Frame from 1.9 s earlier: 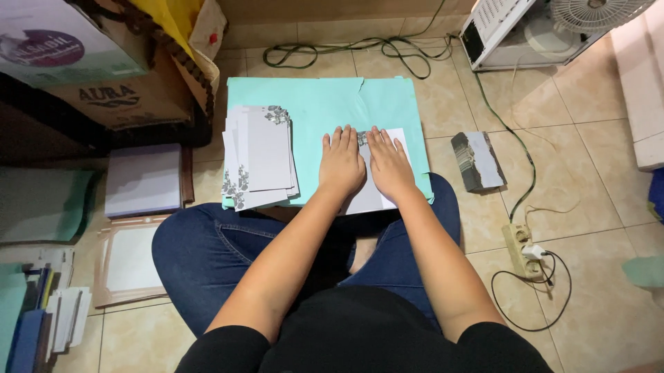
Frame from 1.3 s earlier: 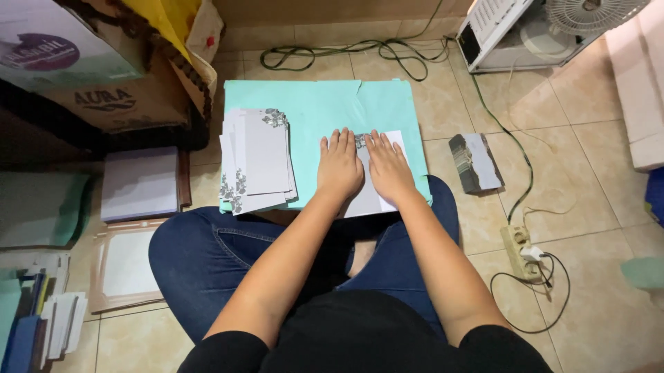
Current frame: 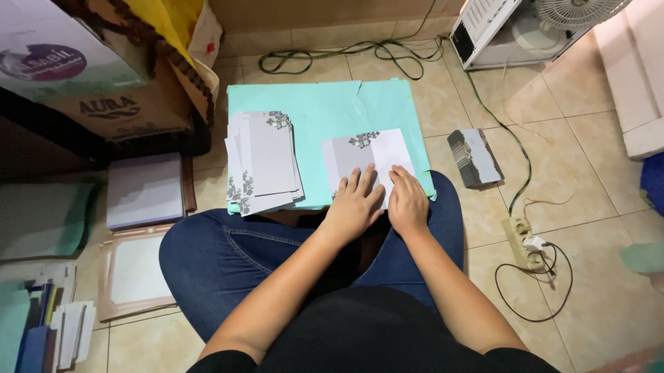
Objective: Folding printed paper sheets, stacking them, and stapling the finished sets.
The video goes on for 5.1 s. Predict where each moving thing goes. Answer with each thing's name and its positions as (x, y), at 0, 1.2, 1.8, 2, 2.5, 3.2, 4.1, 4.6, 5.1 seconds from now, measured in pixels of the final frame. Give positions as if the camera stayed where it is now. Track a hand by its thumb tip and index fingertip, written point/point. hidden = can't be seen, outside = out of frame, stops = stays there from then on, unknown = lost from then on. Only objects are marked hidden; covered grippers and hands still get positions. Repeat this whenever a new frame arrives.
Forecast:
floral printed sheet: (351, 171) (271, 148) (268, 157) stops
floral printed sheet: (394, 155) (394, 155) (352, 160) (355, 160) (341, 159) (331, 159) (354, 161) (356, 166) (354, 167)
left hand: (381, 212)/(381, 186) (300, 164)/(286, 164) (378, 198)/(379, 170) (383, 195)/(377, 166) (381, 165)/(377, 167) (373, 167)/(371, 170) (362, 152)/(362, 131) (358, 153)/(354, 132) (358, 153)/(352, 131)
right hand: (397, 185)/(391, 173) (397, 184)/(390, 172) (388, 191)/(394, 168) (389, 192)/(419, 171) (391, 197)/(383, 168) (390, 185)/(404, 162) (380, 189)/(372, 165) (372, 164)/(366, 142) (370, 150)/(361, 129)

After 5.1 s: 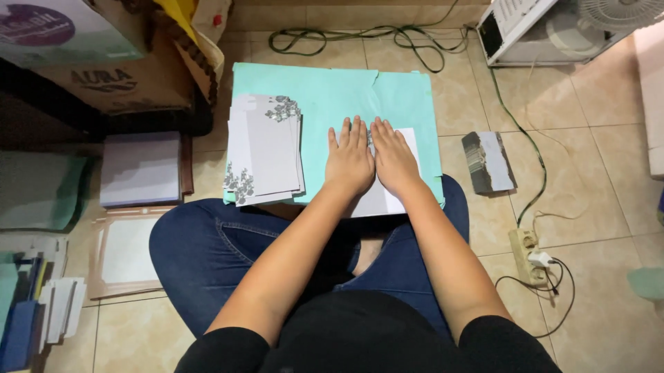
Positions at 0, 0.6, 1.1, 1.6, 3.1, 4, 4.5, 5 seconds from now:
stack of folded floral cards: (264, 149) (264, 149) (264, 149) (260, 144) (378, 168) (389, 157) (385, 163) (384, 165)
floral printed sheet: (362, 173) (356, 174) (311, 137) (281, 138) hidden hidden hidden hidden
left hand: (366, 149)/(362, 125) (381, 194)/(384, 163) (327, 181)/(344, 151) (221, 122)/(212, 135) (345, 177)/(335, 148) (349, 167)/(352, 137) (353, 171)/(350, 157) (353, 174)/(350, 161)
right hand: (379, 147)/(371, 124) (397, 180)/(384, 167) (386, 158)/(377, 142) (289, 128)/(307, 118) (407, 182)/(421, 151) (415, 170)/(425, 134) (410, 178)/(417, 157) (401, 181)/(409, 161)

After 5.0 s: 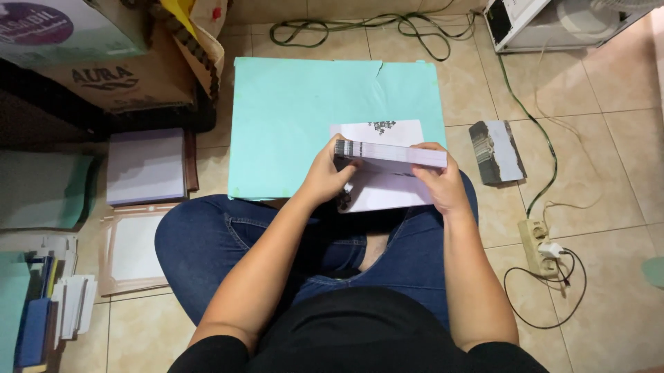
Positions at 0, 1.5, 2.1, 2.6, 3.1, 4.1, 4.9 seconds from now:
stack of folded floral cards: (390, 156) (389, 156) (391, 158) (390, 161) (392, 160) (390, 160) (356, 128)
left hand: (358, 167)/(355, 153) (363, 158)/(359, 146) (363, 160)/(360, 148) (363, 163)/(360, 153) (364, 157)/(360, 143) (355, 167)/(351, 157) (319, 130)/(302, 114)
right hand: (408, 173)/(416, 152) (391, 158)/(391, 146) (435, 161)/(438, 151) (420, 166)/(424, 153) (426, 159)/(424, 154) (427, 161)/(424, 158) (382, 135)/(394, 106)

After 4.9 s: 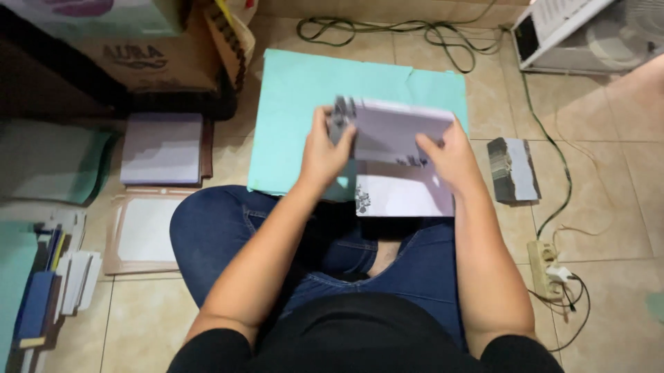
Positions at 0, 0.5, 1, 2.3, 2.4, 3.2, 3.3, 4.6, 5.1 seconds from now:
mint green covered board: (358, 130) (358, 130) (354, 122) (413, 128) (416, 137) (363, 214) (360, 213) (325, 187) (325, 187)
stack of folded floral cards: (392, 132) (311, 77) (307, 72) (340, 43) (346, 52) (264, 136) (258, 136) (248, 124) (248, 124)
floral printed sheet: (405, 180) (405, 180) (405, 180) (468, 177) (475, 184) (446, 257) (444, 259) (378, 209) (378, 209)
left hand: (355, 130)/(339, 112) (284, 71)/(263, 64) (259, 62)/(255, 73) (255, 57)/(270, 77) (260, 63)/(278, 85) (163, 173)/(222, 174) (160, 171)/(217, 170) outside/(167, 370) outside/(180, 355)
right hand: (415, 141)/(430, 113) (331, 80)/(349, 69) (416, 85)/(432, 78) (573, 145)/(551, 143) (583, 151)/(553, 151) (555, 223)/(521, 213) (554, 223)/(518, 210) unknown

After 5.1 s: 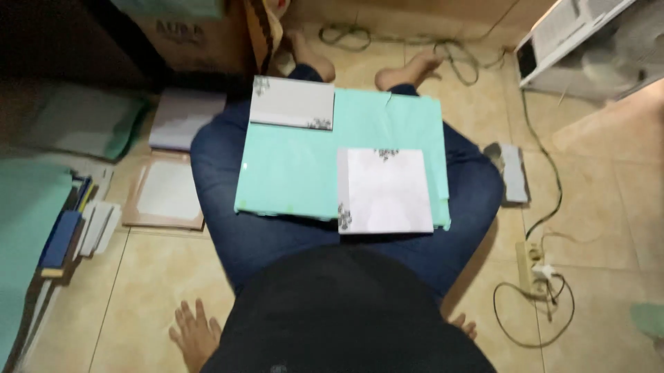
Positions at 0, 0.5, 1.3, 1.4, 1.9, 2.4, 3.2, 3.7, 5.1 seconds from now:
mint green covered board: (343, 153) (343, 153) (343, 153) (343, 153) (343, 153) (334, 139) (340, 139) (341, 137) (337, 141)
floral printed sheet: (384, 191) (384, 191) (384, 191) (384, 191) (384, 191) (384, 191) (384, 191) (384, 191) (387, 177)
left hand: (214, 323)/(196, 303) (249, 234)/(218, 216) (254, 247)/(252, 245) (249, 271)/(241, 268) (281, 212)/(273, 220) (275, 184)/(266, 186) (351, 217)/(346, 164) (310, 215)/(324, 166) (391, 178)/(394, 156)

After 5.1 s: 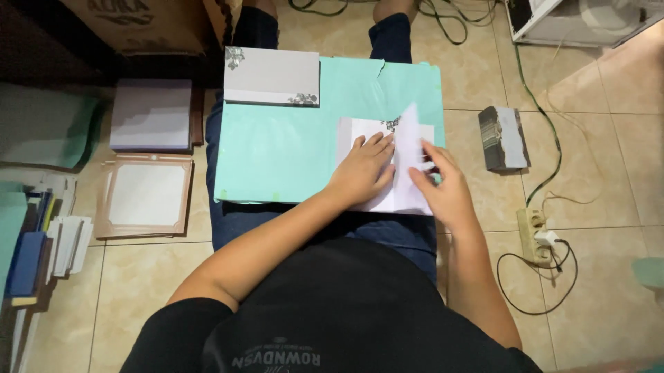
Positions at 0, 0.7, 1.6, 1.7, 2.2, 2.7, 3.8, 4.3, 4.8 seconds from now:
floral printed sheet: (386, 164) (361, 163) stops
left hand: (390, 165)/(393, 140) (374, 159)/(379, 127) (376, 158)/(375, 129) (376, 159)/(375, 130) (376, 156)/(377, 128) (384, 146)/(387, 119) (380, 175)/(382, 143) stops
right hand: (414, 170)/(423, 142) (388, 171)/(383, 144) (390, 166)/(386, 139) (390, 149)/(388, 122) (390, 169)/(387, 142) (391, 193)/(389, 164) (389, 150)/(390, 124) (390, 161)/(389, 134) (392, 189)/(392, 160)

